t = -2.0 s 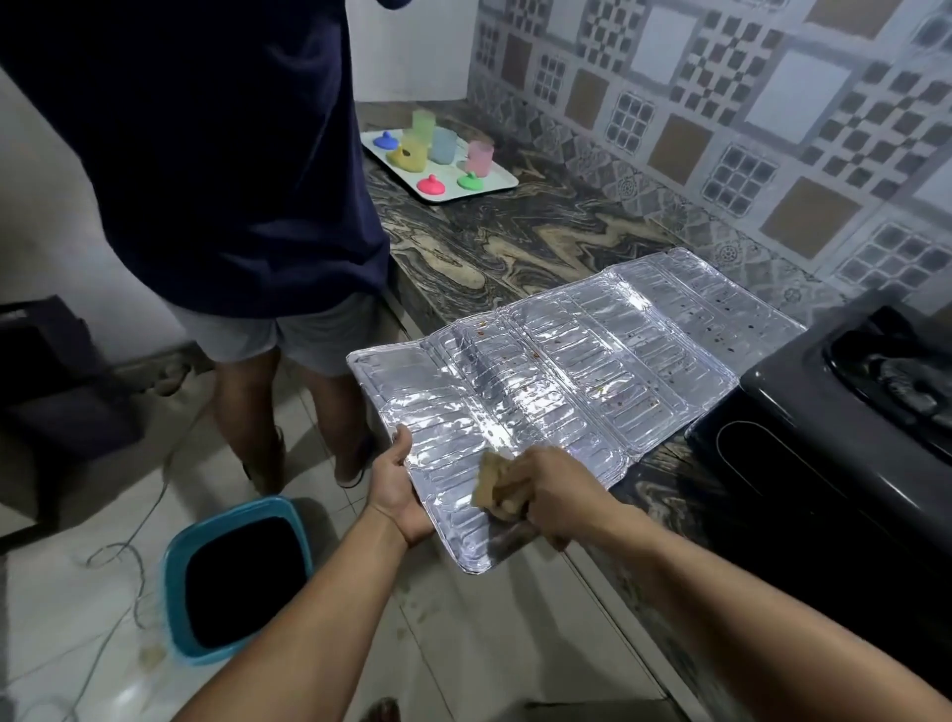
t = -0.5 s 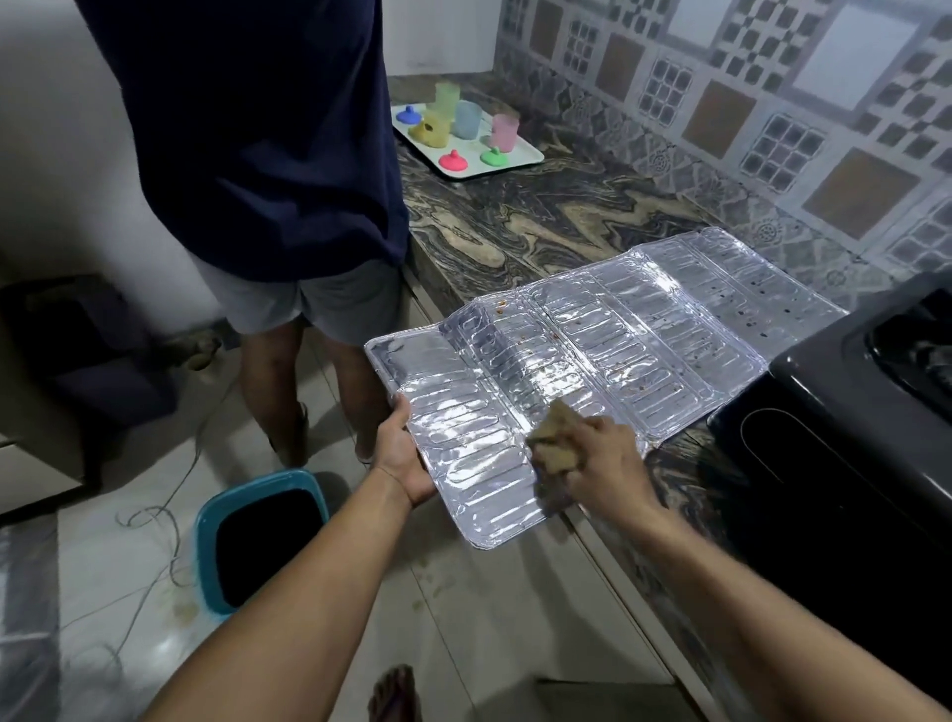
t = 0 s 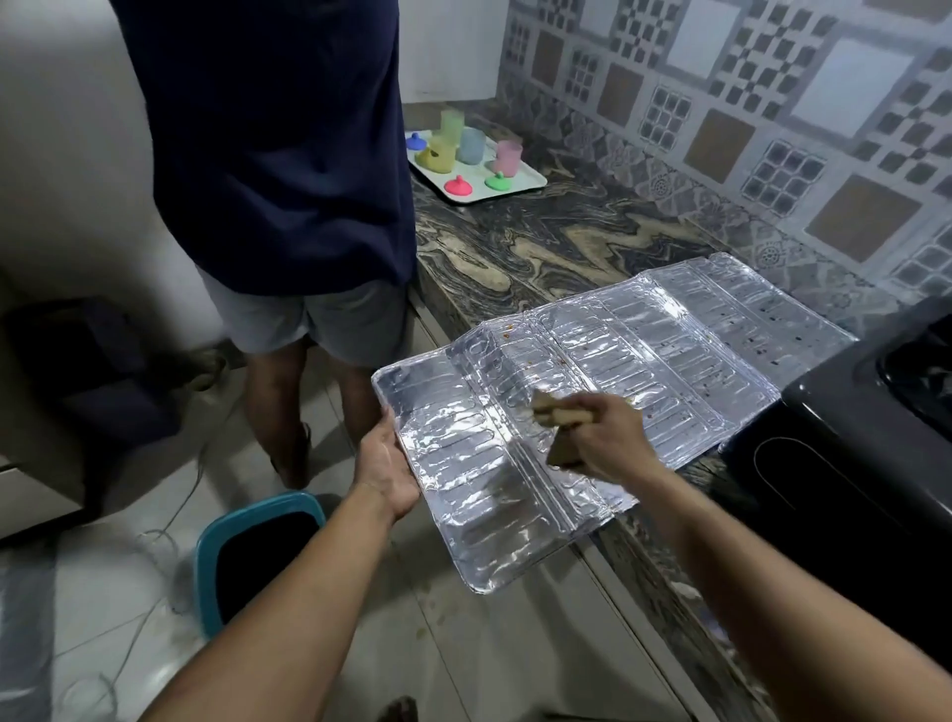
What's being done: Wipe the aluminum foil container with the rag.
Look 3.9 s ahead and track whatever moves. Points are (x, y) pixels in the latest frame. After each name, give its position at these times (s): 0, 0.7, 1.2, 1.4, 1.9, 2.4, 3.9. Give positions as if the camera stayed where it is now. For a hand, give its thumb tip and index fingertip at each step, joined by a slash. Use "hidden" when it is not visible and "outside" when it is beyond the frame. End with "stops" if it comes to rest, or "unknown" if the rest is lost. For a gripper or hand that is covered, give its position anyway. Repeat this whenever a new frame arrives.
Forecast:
folding aluminum foil splash guard: (602, 387) (596, 380) (592, 381) (591, 382) (601, 382) (594, 377) (587, 375)
brown rag: (562, 427) (457, 412) (451, 403) (422, 424) (505, 336) (502, 328) (426, 364)
left hand: (399, 406)/(438, 416) (408, 415)/(422, 406) (399, 403)/(432, 401) (381, 394)/(427, 400) (395, 386)/(408, 380) (387, 375)/(422, 380) (321, 357)/(412, 359)
right hand: (569, 426)/(550, 409) (480, 421)/(460, 419) (467, 412)/(449, 407) (452, 434)/(415, 418) (504, 333)/(505, 333) (508, 319)/(504, 320) (454, 372)/(419, 372)

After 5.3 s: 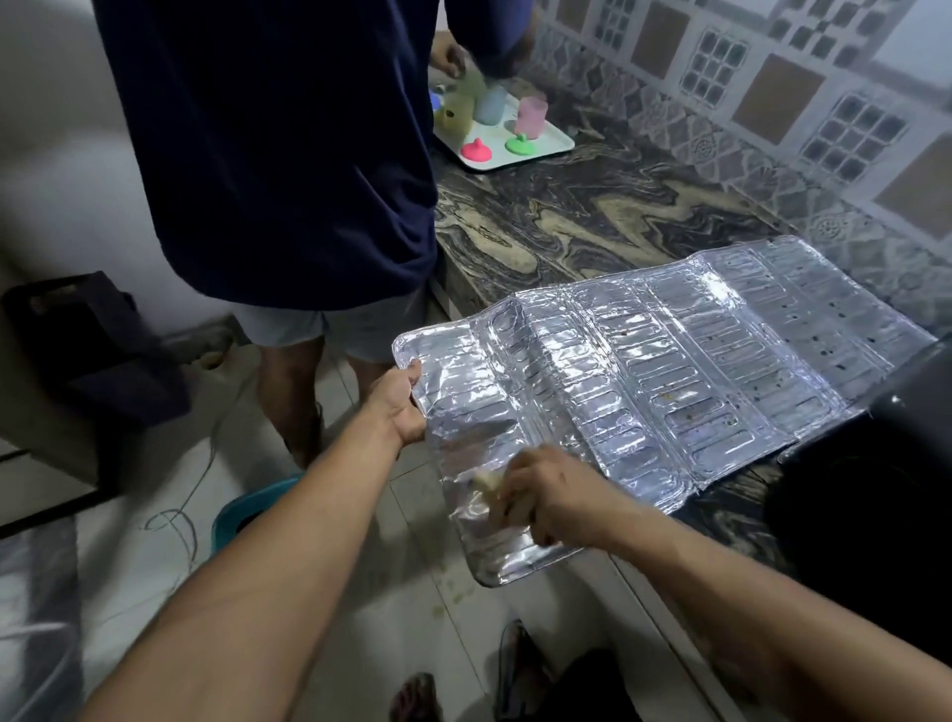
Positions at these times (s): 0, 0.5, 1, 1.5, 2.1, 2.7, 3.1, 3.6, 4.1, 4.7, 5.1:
folding aluminum foil splash guard: (643, 384) (640, 384) (640, 374) (634, 377) (631, 378) (625, 375) (629, 375) (651, 366) (660, 355) (663, 363) (646, 364)
brown rag: (494, 491) (479, 601) (612, 419) (629, 391) (634, 383) (650, 376) (654, 334) (564, 326) (576, 313) (582, 327) (628, 389)
left hand: (424, 368)/(447, 367) (420, 367)/(438, 367) (494, 375)/(475, 346) (590, 411)/(564, 350) (592, 420)/(541, 366) (586, 431)/(527, 343) stops
right hand: (534, 515)/(495, 496) (524, 620)/(486, 619) (601, 394)/(618, 386) (622, 423)/(611, 395) (614, 418)/(621, 373) (627, 392)/(631, 359) (652, 348)/(637, 331) (566, 351)/(549, 325) (561, 336)/(548, 313) (574, 363)/(551, 333) (643, 448)/(597, 401)

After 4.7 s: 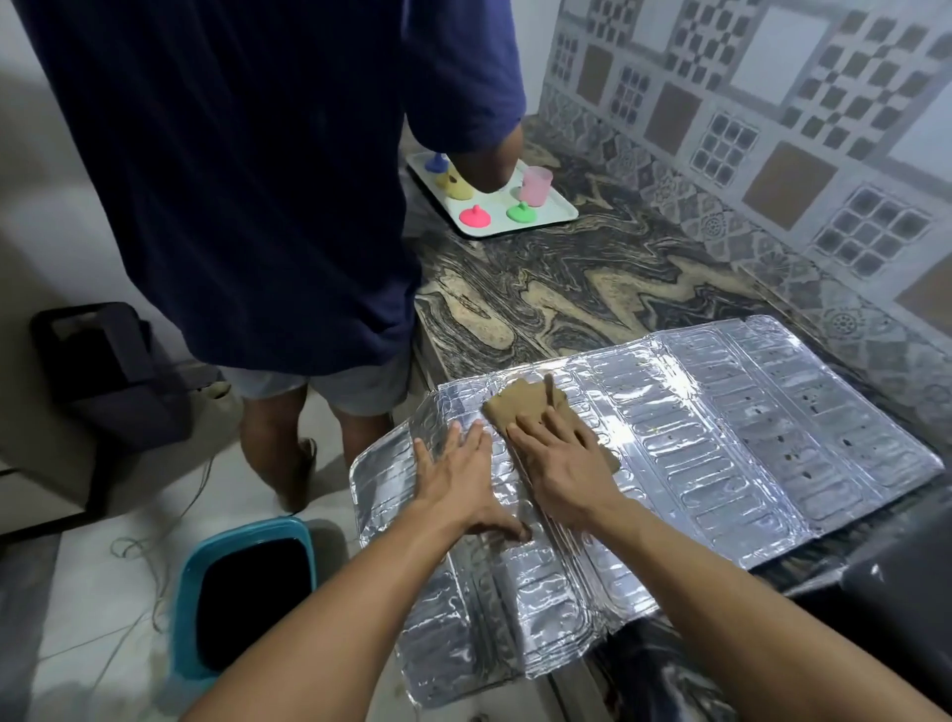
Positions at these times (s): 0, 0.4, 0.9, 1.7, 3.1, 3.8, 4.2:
folding aluminum foil splash guard: (625, 469) (606, 468) (596, 472) (592, 475) (604, 458) (595, 475) (588, 479)
brown rag: (541, 417) (579, 497) (598, 557) (621, 485) (577, 411) (677, 492) (643, 512)
left hand: (531, 532)/(485, 423) (532, 533)/(486, 425) (531, 538)/(488, 428) (534, 538)/(484, 425) (546, 501)/(494, 404) (534, 510)/(491, 411) (523, 505)/(465, 388)
right hand: (527, 457)/(510, 419) (586, 571)/(546, 505) (605, 599)/(582, 599) (664, 451)/(659, 441) (528, 424)/(539, 384) (622, 479)/(659, 448) (581, 499)/(629, 461)

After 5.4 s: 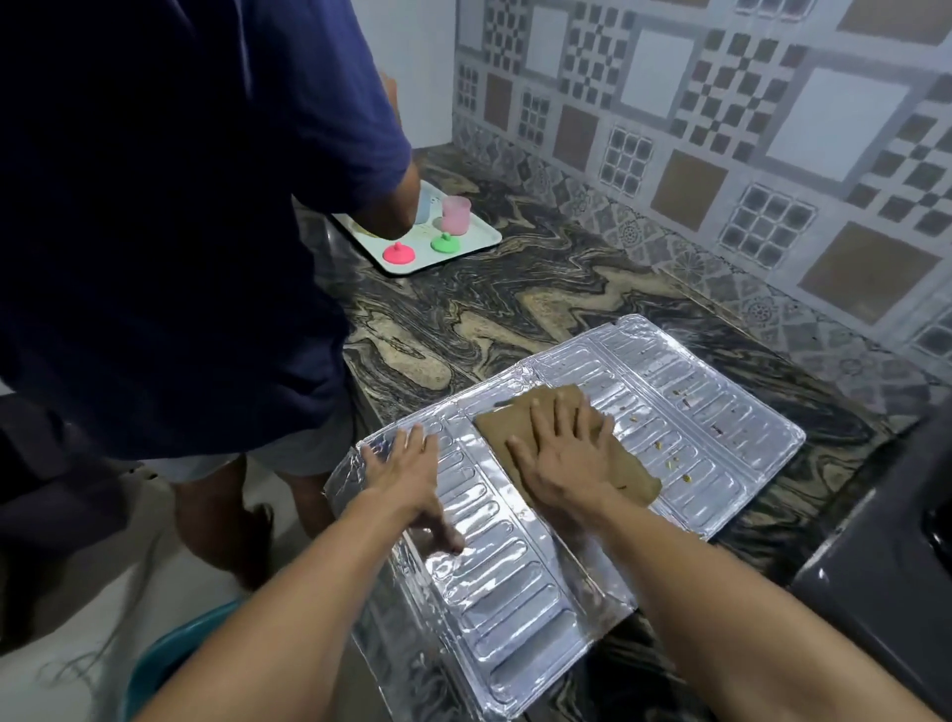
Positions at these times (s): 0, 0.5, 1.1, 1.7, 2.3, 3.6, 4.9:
folding aluminum foil splash guard: (521, 514) (523, 502) (517, 514) (506, 528) (506, 518) (516, 513) (522, 501)
brown rag: (558, 442) (569, 409) (617, 463) (631, 488) (687, 505) (579, 404) (660, 374)
left hand: (466, 546)/(434, 429) (469, 541)/(430, 424) (482, 536)/(422, 455) (518, 551)/(477, 433) (519, 553)/(480, 439) (518, 497)/(504, 395) (521, 493)/(504, 391)
right hand: (513, 432)/(537, 394) (534, 392)/(539, 361) (561, 444)/(594, 413) (573, 474)/(601, 439) (623, 476)/(662, 455) (528, 396)/(538, 366) (614, 357)/(627, 344)

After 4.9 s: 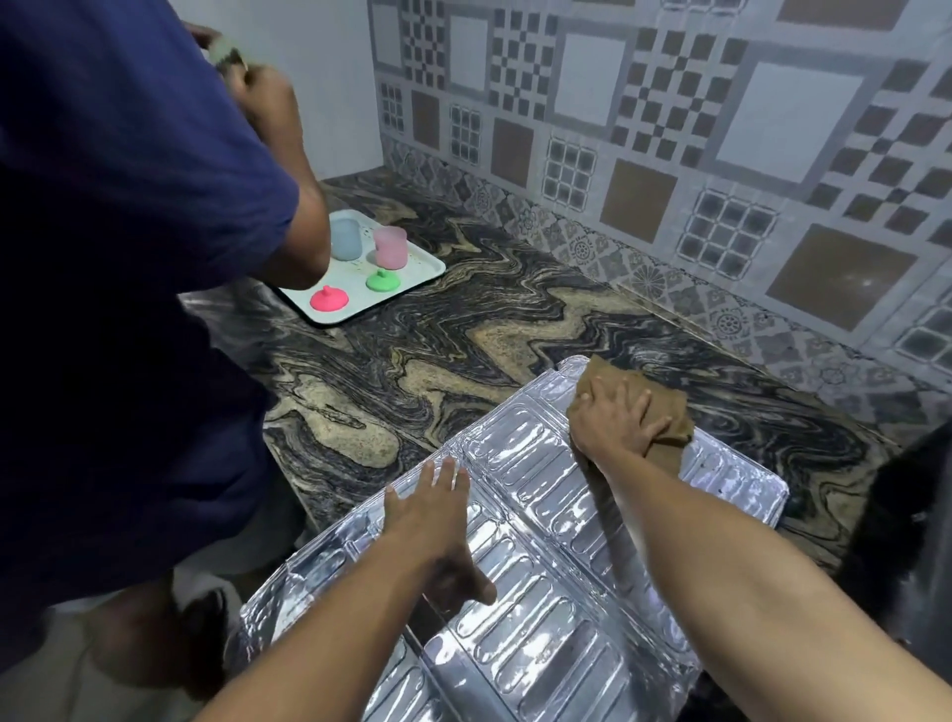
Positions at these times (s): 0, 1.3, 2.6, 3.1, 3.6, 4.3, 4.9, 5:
folding aluminum foil splash guard: (498, 603) (496, 598) (495, 626) (496, 623) (491, 627) (464, 633) (433, 658) (440, 655)
brown rag: (637, 409) (593, 420) (657, 465) (675, 508) (532, 560) (536, 584) (684, 714) outside
left hand: (495, 595)/(463, 459) (494, 594)/(462, 460) (496, 602)/(474, 457) (494, 598)/(475, 457) (494, 595)/(477, 454) (347, 565)/(307, 573) (346, 511)/(298, 507) (366, 484)/(318, 473)
right hand: (584, 396)/(596, 377) (536, 412)/(543, 381) (691, 459)/(666, 440) (650, 536)/(687, 492) (543, 607)/(533, 549) (547, 635)/(537, 578) (721, 692)/(718, 666) (719, 690)/(720, 662)

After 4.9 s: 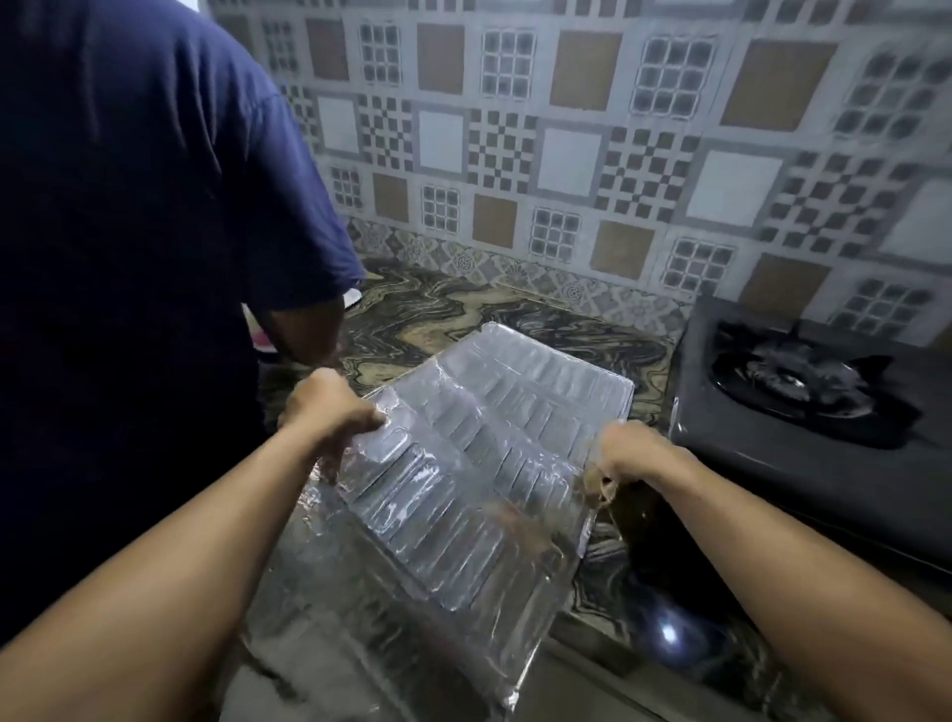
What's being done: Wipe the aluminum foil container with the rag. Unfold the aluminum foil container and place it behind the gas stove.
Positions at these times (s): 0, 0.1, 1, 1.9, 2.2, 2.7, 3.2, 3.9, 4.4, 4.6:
folding aluminum foil splash guard: (461, 499) (465, 493) (393, 411) (441, 342) (501, 279) (607, 211) (761, 120) (921, 209) (869, 261) (865, 264)
left hand: (386, 424)/(356, 429) (401, 395)/(368, 399) (451, 241)/(441, 217) (402, 284)/(379, 260) (405, 247)/(389, 232) (485, 175)/(500, 155) (557, 132)/(567, 120) (747, 172)/(740, 182) (746, 207)/(734, 214) (746, 207)/(733, 220)
right hand: (613, 459)/(610, 455) (612, 461)/(611, 454) (529, 212)/(517, 162) (555, 128)/(555, 122) (645, 58)/(641, 55) (784, 19)/(787, 15) outside outside (927, 221)/(922, 226) (909, 236)/(909, 219)

